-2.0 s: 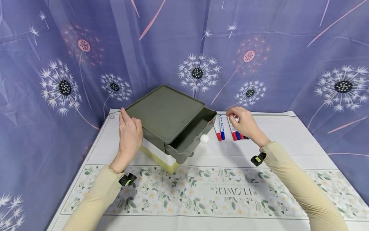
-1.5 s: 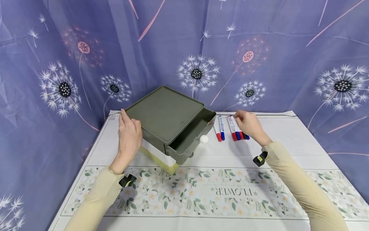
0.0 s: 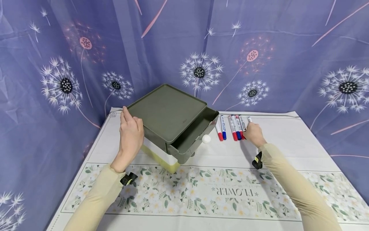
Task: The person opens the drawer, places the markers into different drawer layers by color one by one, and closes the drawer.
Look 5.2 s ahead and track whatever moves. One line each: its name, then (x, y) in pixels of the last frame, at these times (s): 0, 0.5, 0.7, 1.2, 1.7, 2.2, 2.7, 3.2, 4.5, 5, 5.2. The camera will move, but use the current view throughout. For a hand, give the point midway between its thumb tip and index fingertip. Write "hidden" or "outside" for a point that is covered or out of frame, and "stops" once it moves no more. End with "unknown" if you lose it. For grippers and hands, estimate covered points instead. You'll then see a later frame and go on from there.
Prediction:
black-capped marker: (243, 125) (245, 126) (245, 125) (244, 121) (241, 117) (239, 113) (236, 112) (230, 109) (216, 115) (211, 122) (209, 125)
right hand: (249, 133) (248, 135) (247, 135) (249, 132) (248, 130) (247, 127) (245, 124) (240, 119) (227, 113) (225, 115) (224, 115)

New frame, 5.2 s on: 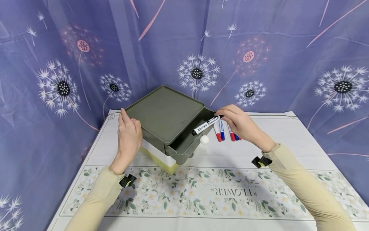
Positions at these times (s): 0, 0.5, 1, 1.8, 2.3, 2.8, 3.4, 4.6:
black-capped marker: (206, 125) (200, 128) (198, 134) (193, 139) (190, 140) (187, 134) stops
right hand: (221, 116) (217, 115) (213, 118) (203, 126) (200, 129) (204, 126) (208, 124) (205, 140)

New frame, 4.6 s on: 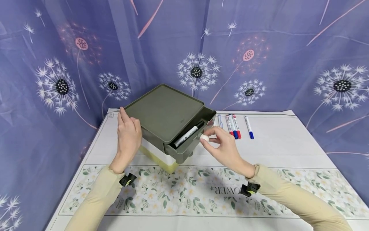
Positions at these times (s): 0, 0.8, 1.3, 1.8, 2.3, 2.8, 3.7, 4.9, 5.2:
dark green drawer with white knob: (193, 135) (191, 134) (191, 133) (190, 133) (189, 132) (188, 131) stops
right hand: (205, 139) (203, 139) (203, 139) (202, 139) (201, 138) (199, 137) (199, 136) stops

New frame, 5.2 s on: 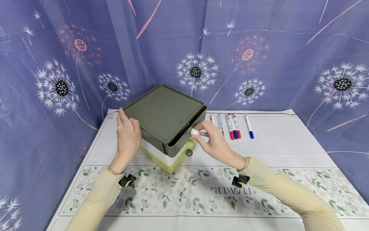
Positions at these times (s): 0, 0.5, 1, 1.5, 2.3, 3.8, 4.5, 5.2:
right hand: (196, 134) (194, 134) (193, 133) (192, 133) (191, 132) (190, 141) stops

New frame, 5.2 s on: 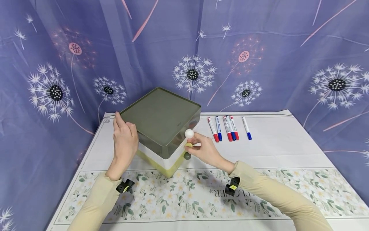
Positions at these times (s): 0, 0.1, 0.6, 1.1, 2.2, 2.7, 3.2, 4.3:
right hand: (188, 145) (188, 145) (190, 146) (190, 147) (192, 148) (193, 149) (194, 149) (197, 151)

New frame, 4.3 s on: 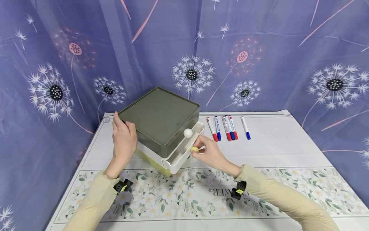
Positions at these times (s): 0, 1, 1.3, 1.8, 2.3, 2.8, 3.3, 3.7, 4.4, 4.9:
right hand: (195, 150) (200, 153) (201, 153) (201, 154) (202, 151) (209, 148) (212, 144) (213, 143) (215, 139) (216, 138)

